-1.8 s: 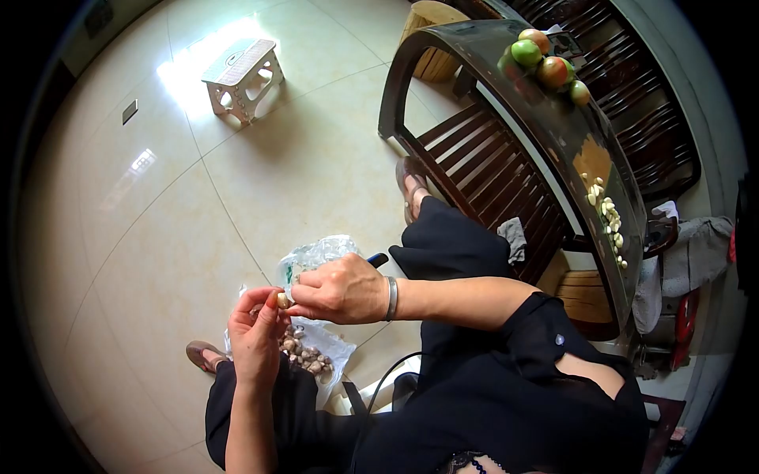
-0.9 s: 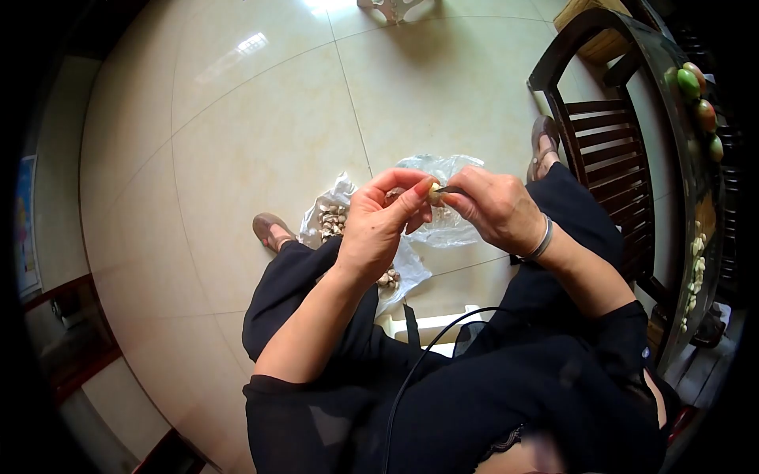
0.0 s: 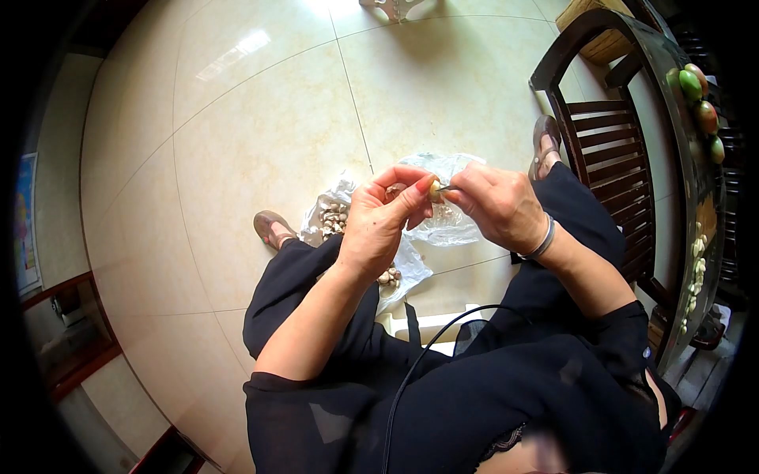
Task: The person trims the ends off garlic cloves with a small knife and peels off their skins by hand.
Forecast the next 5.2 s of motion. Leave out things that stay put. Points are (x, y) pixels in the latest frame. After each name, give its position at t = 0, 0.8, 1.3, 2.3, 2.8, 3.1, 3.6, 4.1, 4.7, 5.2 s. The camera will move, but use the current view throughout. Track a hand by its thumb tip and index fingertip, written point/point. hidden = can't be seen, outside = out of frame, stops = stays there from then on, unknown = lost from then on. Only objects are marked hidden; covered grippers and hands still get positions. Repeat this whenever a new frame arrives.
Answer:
garlic clove: (435, 188) (434, 187) (433, 182) (434, 186) (436, 181) (429, 175) (439, 176) (441, 180) stops
small dark-handled knife: (465, 192) (464, 190) (471, 190) (481, 195) (480, 197) (472, 188) (480, 177) stops
left hand: (422, 184)/(431, 179) (423, 182)/(430, 179) (414, 185)/(420, 175) (426, 190)/(425, 177) (419, 178)/(419, 170) (416, 175)/(419, 164) (428, 182)/(430, 168) (428, 183)/(429, 171) (430, 187)/(431, 181) (435, 186)/(440, 173)
right hand: (455, 196)/(463, 189) (450, 198)/(464, 192) (443, 210)/(458, 183) (456, 194)/(465, 184) (455, 195)/(466, 187) (450, 191)/(463, 177) (458, 180)/(456, 174) (461, 185)/(451, 177) (463, 181)/(453, 182) (457, 187)/(455, 185)

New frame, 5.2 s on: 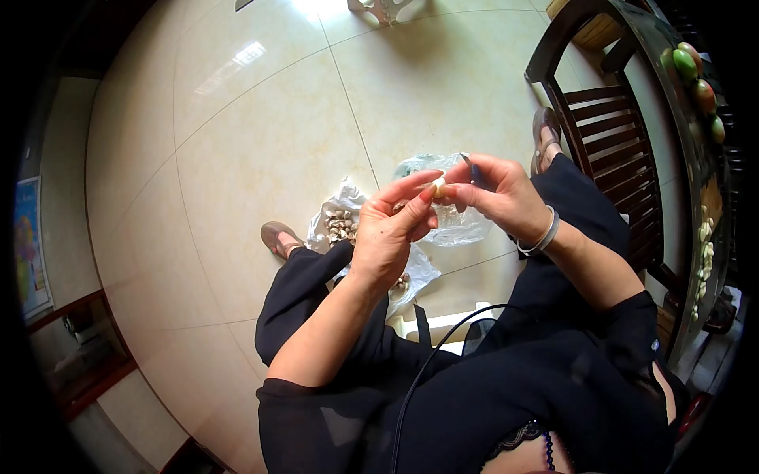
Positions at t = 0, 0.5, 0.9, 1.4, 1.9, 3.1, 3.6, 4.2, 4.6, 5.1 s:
small dark-handled knife: (479, 177) (485, 177) (481, 186) (480, 183) (472, 188) (485, 179) (479, 195) (475, 195) (461, 195) (463, 197)
left hand: (429, 190)/(435, 176) (419, 187)/(427, 181) (428, 191)/(426, 189) (426, 190)/(433, 182) (428, 191)/(432, 184) (422, 193)/(431, 178) (420, 189)/(439, 196) (420, 192)/(427, 178) (415, 191)/(431, 181) (421, 192)/(435, 187)
right hand: (451, 190)/(450, 188) (454, 186)/(461, 186) (450, 196)/(452, 189) (454, 196)/(455, 191) (454, 200)/(457, 188) (459, 189)/(463, 173) (449, 212)/(443, 186) (445, 208)/(448, 188) (445, 208)/(449, 188) (441, 211)/(453, 196)

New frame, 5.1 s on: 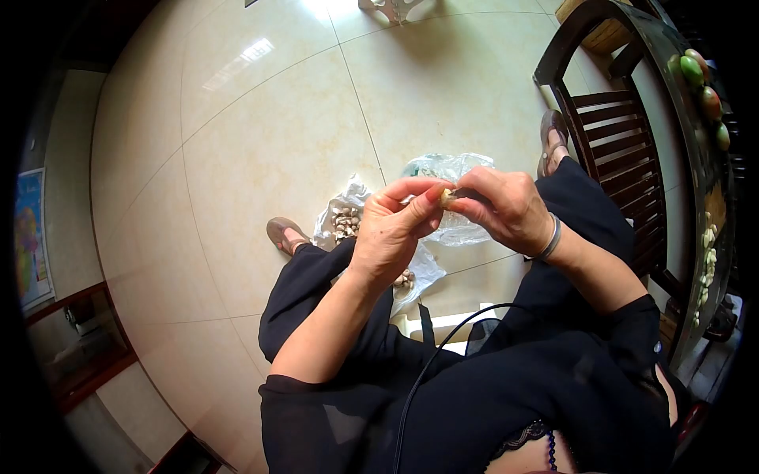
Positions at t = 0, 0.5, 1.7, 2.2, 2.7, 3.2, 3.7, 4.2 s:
garlic clove: (446, 197) (447, 201) (442, 197) (435, 186) (443, 192) (441, 191) (436, 193) (442, 189)
small dark-handled knife: (474, 196) (480, 199) (491, 197) (475, 192) (473, 193) (479, 190) stops
left hand: (433, 190)/(447, 185) (434, 193)/(447, 188) (425, 191)/(432, 185) (422, 183)/(437, 172) (430, 189)/(440, 179) (431, 191)/(436, 180) stops

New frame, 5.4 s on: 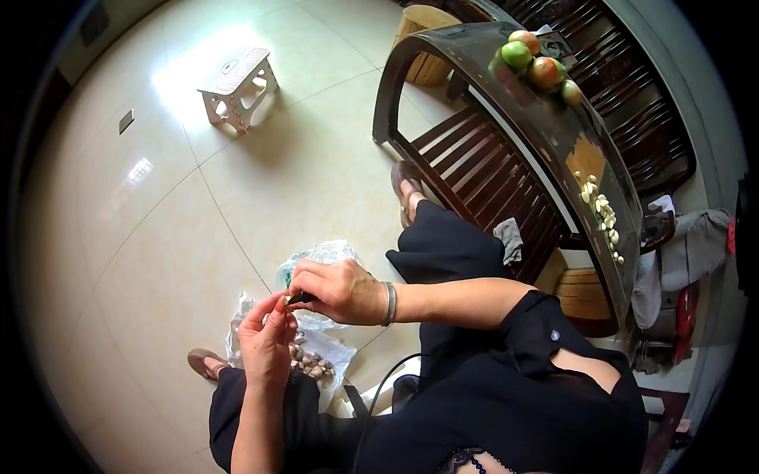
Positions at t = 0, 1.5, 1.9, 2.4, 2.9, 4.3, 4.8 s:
small dark-handled knife: (310, 296) (315, 282) (312, 273) (313, 277) stops
left hand: (280, 307)/(282, 292) (266, 300)/(272, 287) (280, 305)/(283, 293) (281, 303)/(284, 291) (272, 301)/(276, 289) (276, 300)/(277, 288) (282, 303)/(279, 292)
right hand: (297, 307)/(302, 291) (294, 301)/(295, 294) (297, 290)/(297, 288) stops

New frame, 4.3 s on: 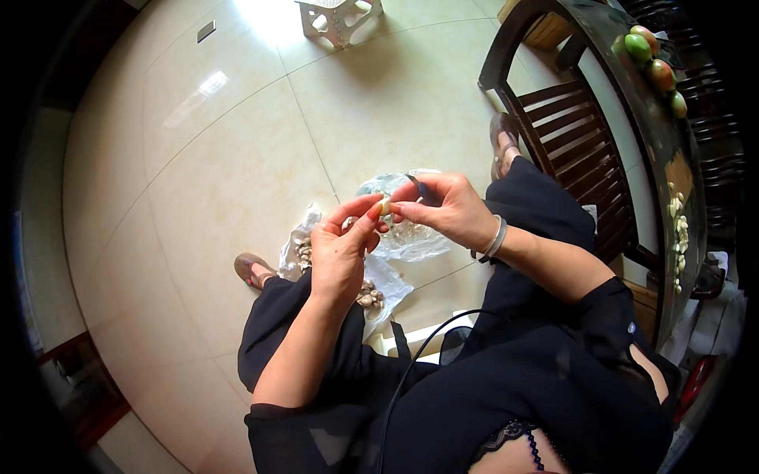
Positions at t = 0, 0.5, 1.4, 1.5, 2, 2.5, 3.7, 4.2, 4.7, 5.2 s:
right hand: (400, 205)/(396, 202) (401, 209)/(399, 205) (400, 212)/(399, 206) (399, 214)/(398, 207) (399, 212)/(398, 206) (410, 201)/(403, 193) (398, 214)/(396, 210) (398, 207)/(394, 212) (407, 202)/(401, 190) (408, 201)/(417, 201)

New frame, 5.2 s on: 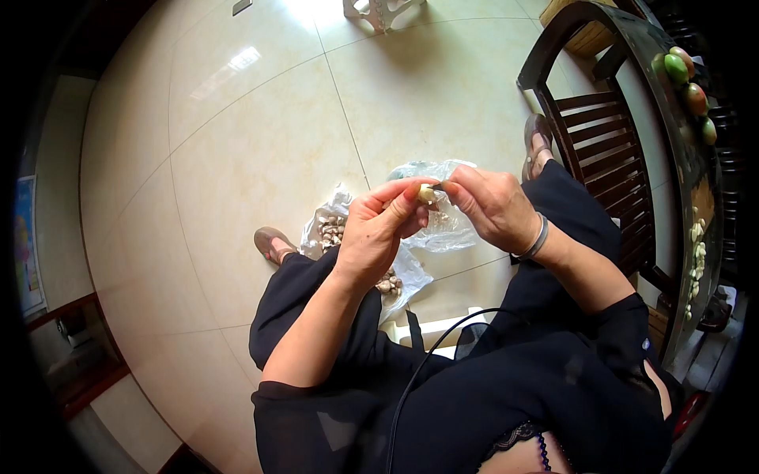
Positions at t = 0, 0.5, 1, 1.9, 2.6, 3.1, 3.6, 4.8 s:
garlic clove: (426, 193) (425, 194) (424, 192) (428, 193) (426, 194) (433, 203) stops
right hand: (451, 188)/(459, 189) (451, 193)/(458, 193) (448, 196)/(459, 195) (436, 212)/(455, 198) (438, 216)/(462, 205) (437, 217)/(457, 199) (439, 217)/(461, 206) (439, 214)/(464, 208)

